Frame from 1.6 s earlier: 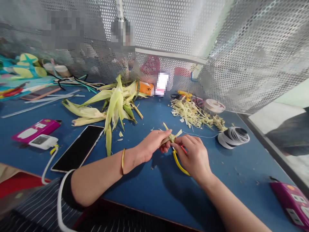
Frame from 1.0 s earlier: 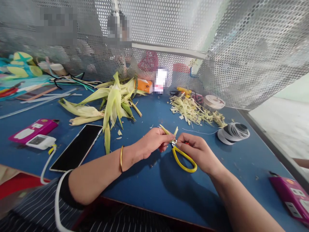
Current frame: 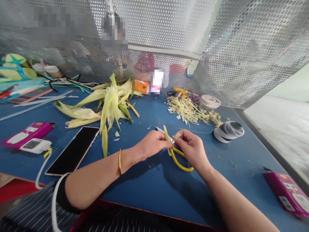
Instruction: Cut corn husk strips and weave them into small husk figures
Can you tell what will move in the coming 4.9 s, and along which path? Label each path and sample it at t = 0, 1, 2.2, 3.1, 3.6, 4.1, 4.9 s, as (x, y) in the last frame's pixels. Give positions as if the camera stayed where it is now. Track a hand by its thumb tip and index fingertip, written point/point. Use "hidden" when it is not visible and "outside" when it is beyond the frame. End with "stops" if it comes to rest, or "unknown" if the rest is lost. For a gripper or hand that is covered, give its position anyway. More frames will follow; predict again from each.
small woven husk figure: (170, 140) (178, 141) (175, 141) (170, 142) (171, 142) (168, 131) (167, 132)
left hand: (176, 146)/(175, 150) (179, 149)/(178, 143) (175, 136)/(172, 143) (179, 144)/(177, 147) (177, 140)/(176, 145) (174, 137)/(177, 133) (173, 133)/(171, 128)
right hand: (174, 136)/(176, 141) (177, 133)/(180, 141) (177, 132)/(180, 140) (174, 135)/(175, 139) (181, 130)/(180, 127) (166, 141)/(169, 152) (166, 144)/(168, 153)

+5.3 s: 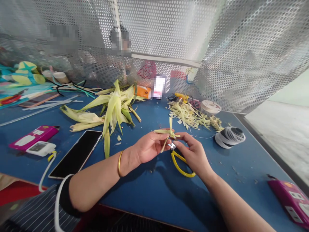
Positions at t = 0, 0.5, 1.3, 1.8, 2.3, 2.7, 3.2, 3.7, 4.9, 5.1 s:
small woven husk figure: (170, 133) (168, 134) (168, 137) (169, 141) (171, 142) (171, 141) (172, 143) (171, 145) (173, 148) (173, 149)
left hand: (170, 135)/(171, 131) (176, 139)/(173, 138) (176, 143)/(171, 145) (178, 140)/(172, 147) (176, 140)/(172, 144) (175, 137)/(171, 141) (177, 143)/(176, 147) (176, 150)/(172, 154) (180, 145)/(178, 152) (181, 149)/(179, 153)
right hand: (175, 140)/(173, 138) (178, 141)/(176, 146) (173, 144)/(172, 144) (175, 142)/(171, 142) (174, 144)/(174, 146) (178, 144)/(173, 145) (180, 138)/(174, 136) (175, 140)/(175, 144) (177, 138)/(179, 144) (179, 135)/(181, 142)

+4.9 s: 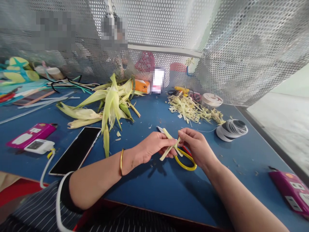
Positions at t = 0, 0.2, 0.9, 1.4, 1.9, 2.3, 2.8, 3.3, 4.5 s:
small woven husk figure: (173, 143) (173, 144) (170, 130) (169, 127) (169, 127) (170, 130) (165, 123) (156, 118) (162, 122)
left hand: (181, 140)/(178, 146) (181, 143)/(179, 147) (175, 134)/(174, 131) (174, 131)/(173, 126) (173, 131)/(173, 126) (173, 134)/(173, 132) (165, 128)/(168, 121) (161, 134)/(159, 116) (160, 149)/(160, 140)
right hand: (177, 132)/(179, 138) (179, 130)/(181, 137) (171, 147)/(166, 145) (173, 141)/(175, 145) (178, 132)/(182, 130) (173, 138)/(174, 144) (175, 136)/(176, 136) (184, 151)/(179, 145) (182, 152)/(178, 142)

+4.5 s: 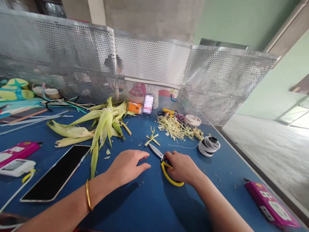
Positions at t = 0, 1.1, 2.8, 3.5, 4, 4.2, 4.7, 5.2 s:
leafy corn husk bundle: (106, 122) (106, 122) (106, 122) (106, 122) (105, 118) (111, 118) (112, 117) (127, 116)
left hand: (149, 165)/(149, 157) (149, 168)/(151, 169) (149, 165)/(150, 168) (145, 155)/(147, 156) (113, 117)/(107, 113) (109, 120)/(104, 121) (104, 120)/(104, 121) (121, 117)/(120, 118)

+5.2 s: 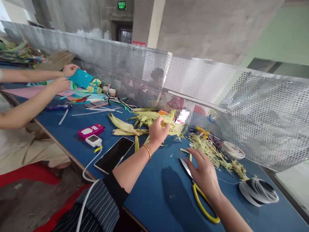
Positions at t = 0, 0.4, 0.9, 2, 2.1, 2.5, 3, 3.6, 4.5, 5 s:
leafy corn husk bundle: (167, 123) (179, 131) (191, 131) (181, 145) (181, 146) (182, 150) (173, 143) (177, 144) (168, 138) (163, 128)
left hand: (166, 124)/(165, 124) (181, 134)/(178, 136) (185, 129)/(182, 116) (186, 153)/(180, 145) (185, 152)/(179, 145) (182, 153)/(180, 149) (180, 144)/(176, 138) (179, 147)/(178, 141) (170, 139)/(168, 135) (167, 130)/(164, 126)
right hand: (186, 157)/(185, 149) (181, 139)/(186, 127) (200, 137)/(203, 120) (198, 152)/(202, 147) (197, 153)/(203, 146) (189, 161)/(183, 159) (201, 187)/(202, 185) (190, 143)/(190, 148) (244, 142)/(244, 143) unknown

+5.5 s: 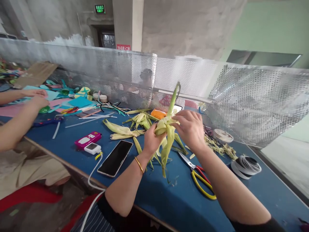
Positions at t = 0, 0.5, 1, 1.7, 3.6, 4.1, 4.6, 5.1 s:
leafy corn husk bundle: (166, 129) (170, 133) (172, 135) (175, 136) (166, 138) (168, 140) stops
pointed corn husk leaf: (173, 103) (173, 110) (169, 113) (186, 109) (199, 122) hidden hidden hidden
left hand: (167, 132)/(164, 127) (171, 137)/(169, 131) (172, 138)/(170, 131) (173, 139)/(171, 131) (172, 138)/(167, 134) (171, 136)/(169, 135) (173, 140)/(167, 125) (168, 134)/(163, 123)
right hand: (177, 122)/(173, 120) (177, 123)/(176, 126) (180, 125)/(179, 128) (184, 124)/(183, 128) (193, 121)/(197, 123) (176, 138)/(172, 135) (176, 134)/(176, 135) (177, 138)/(176, 134)

